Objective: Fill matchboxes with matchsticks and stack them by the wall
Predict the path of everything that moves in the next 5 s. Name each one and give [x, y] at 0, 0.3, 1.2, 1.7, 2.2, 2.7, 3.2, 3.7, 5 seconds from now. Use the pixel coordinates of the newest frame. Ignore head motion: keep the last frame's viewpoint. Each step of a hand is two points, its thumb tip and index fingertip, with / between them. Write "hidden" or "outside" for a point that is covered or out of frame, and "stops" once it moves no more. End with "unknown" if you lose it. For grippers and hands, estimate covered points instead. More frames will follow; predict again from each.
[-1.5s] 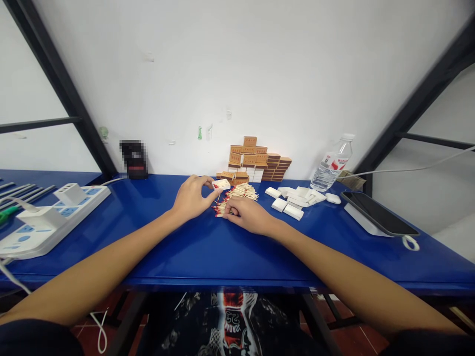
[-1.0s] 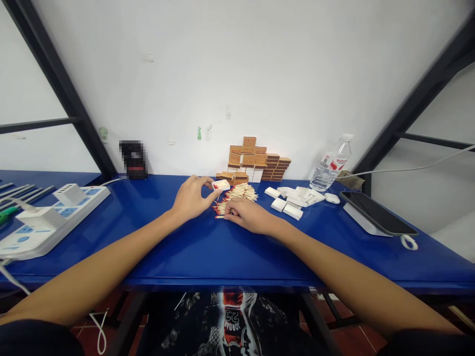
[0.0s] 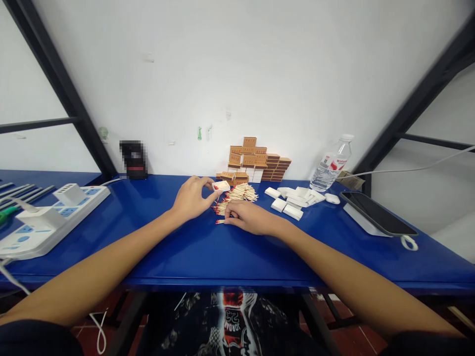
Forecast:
white matchbox tray: [221, 186] [222, 186] [222, 187] [222, 187] [222, 187] [223, 189] [230, 199] stops
small bunch of red-tipped matchsticks: [223, 222] [224, 221] [226, 222] [230, 222] [230, 223] [232, 210] [232, 195] stops
left hand: [220, 191]/[215, 187] [221, 192]/[215, 188] [221, 192]/[216, 188] [221, 193]/[216, 188] [221, 193]/[216, 189] [222, 195]/[217, 190] [229, 207]/[227, 197] stops
right hand: [225, 221]/[228, 221] [227, 219]/[230, 220] [227, 221]/[230, 222] [232, 218]/[234, 221] [232, 222]/[235, 224] [234, 213]/[238, 216] [235, 197]/[238, 199] stops

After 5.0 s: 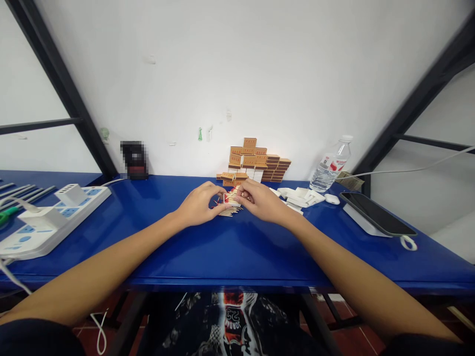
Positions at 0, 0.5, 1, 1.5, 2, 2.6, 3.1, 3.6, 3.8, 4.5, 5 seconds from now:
white matchbox tray: [231, 199] [231, 199] [232, 200] [232, 200] [230, 197] [231, 200] [231, 200] [231, 199] [231, 198] [225, 187] [225, 187]
left hand: [230, 205]/[227, 197] [231, 206]/[228, 198] [230, 208]/[230, 198] [231, 208]/[229, 198] [228, 202]/[226, 195] [231, 205]/[228, 196] [230, 204]/[228, 196] [230, 203]/[227, 195] [230, 204]/[227, 196] [224, 194]/[220, 185] [224, 194]/[221, 185]
right hand: [237, 197]/[240, 198] [236, 198]/[240, 200] [238, 197]/[235, 197] [238, 197]/[240, 199] [239, 191]/[238, 196] [236, 195]/[231, 198] [236, 197]/[229, 198] [237, 196]/[237, 199] [237, 195]/[236, 198] [268, 201]/[273, 198] [280, 178]/[284, 181]

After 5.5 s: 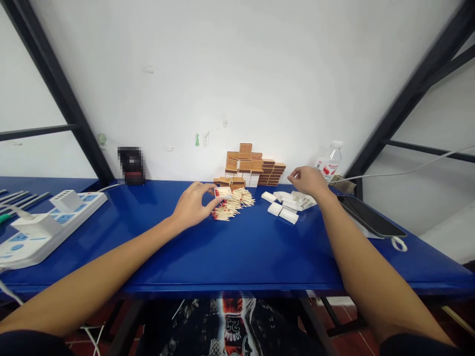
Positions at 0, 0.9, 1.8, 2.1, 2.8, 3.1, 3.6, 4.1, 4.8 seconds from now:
white matchbox tray: [223, 192] [223, 191] [224, 192] [223, 196] hidden hidden hidden hidden [237, 208]
brown matchbox sleeve: [280, 164] hidden [235, 189] [228, 195] [206, 181] [206, 184] [211, 182] stops
white matchbox tray: [269, 197] [269, 197] [269, 197] [269, 197] [269, 197] [269, 197] [269, 197] [271, 197] [239, 207]
left hand: [222, 200]/[220, 190] [221, 198]/[218, 187] [224, 200]/[221, 188] [225, 202]/[222, 190] [204, 187]/[203, 188] [203, 186]/[201, 184] [201, 184]/[199, 182] [205, 197]/[204, 198] [219, 223]/[218, 210]

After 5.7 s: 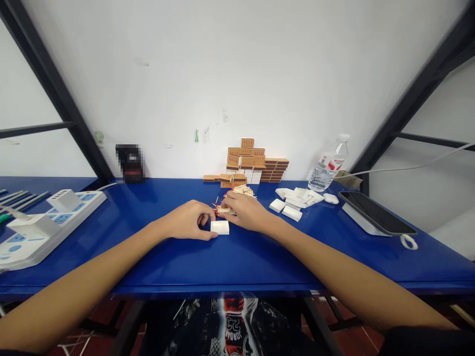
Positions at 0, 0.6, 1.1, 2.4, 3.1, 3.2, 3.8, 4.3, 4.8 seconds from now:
small bunch of red-tipped matchsticks: [226, 211] [228, 207] [228, 208] [224, 217] [225, 221] [225, 221] [225, 223] [225, 225] hidden
right hand: [222, 214]/[224, 210] [230, 208]/[234, 206] [226, 209]/[231, 209] [226, 219]/[224, 217] [229, 223]/[231, 225] [229, 223]/[232, 226] [228, 222]/[229, 224] [227, 224]/[236, 227] [228, 217]/[234, 215]

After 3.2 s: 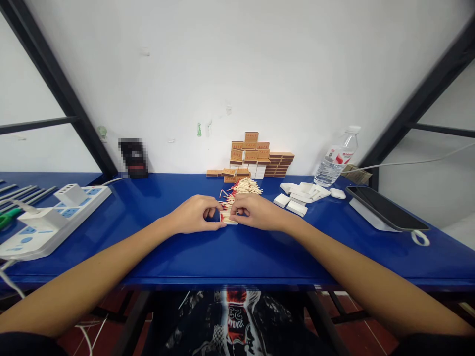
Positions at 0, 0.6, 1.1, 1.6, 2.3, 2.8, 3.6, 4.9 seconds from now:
small bunch of red-tipped matchsticks: hidden hidden hidden [231, 208] [232, 210] [236, 211] [231, 206] [229, 218]
right hand: [232, 218]/[235, 220] [231, 216]/[233, 218] [231, 218]/[239, 221] [231, 212]/[238, 210] [233, 212]/[238, 212] [237, 214]/[240, 213] [232, 210]/[235, 212] [234, 222]/[236, 224]

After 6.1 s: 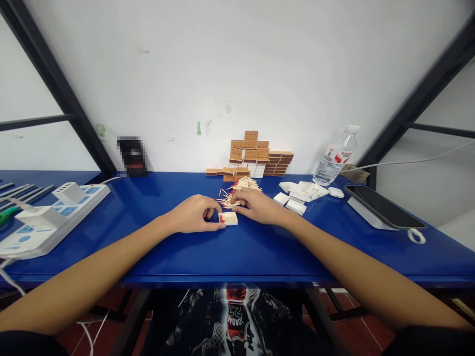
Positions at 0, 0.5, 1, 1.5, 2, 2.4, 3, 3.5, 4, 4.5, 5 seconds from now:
small bunch of red-tipped matchsticks: [233, 205] [234, 207] [235, 208] [238, 210] [239, 209] [240, 211] [241, 210] [242, 210] [240, 201] [229, 213] [228, 216]
right hand: [233, 207]/[233, 206] [235, 208]/[238, 210] [236, 208]/[239, 210] [237, 211]/[241, 211] [239, 211]/[243, 211] [242, 213]/[245, 213] [243, 211]/[248, 214] [245, 211]/[249, 214] [242, 204]/[247, 209] [233, 215]/[234, 216] [229, 215]/[230, 218]

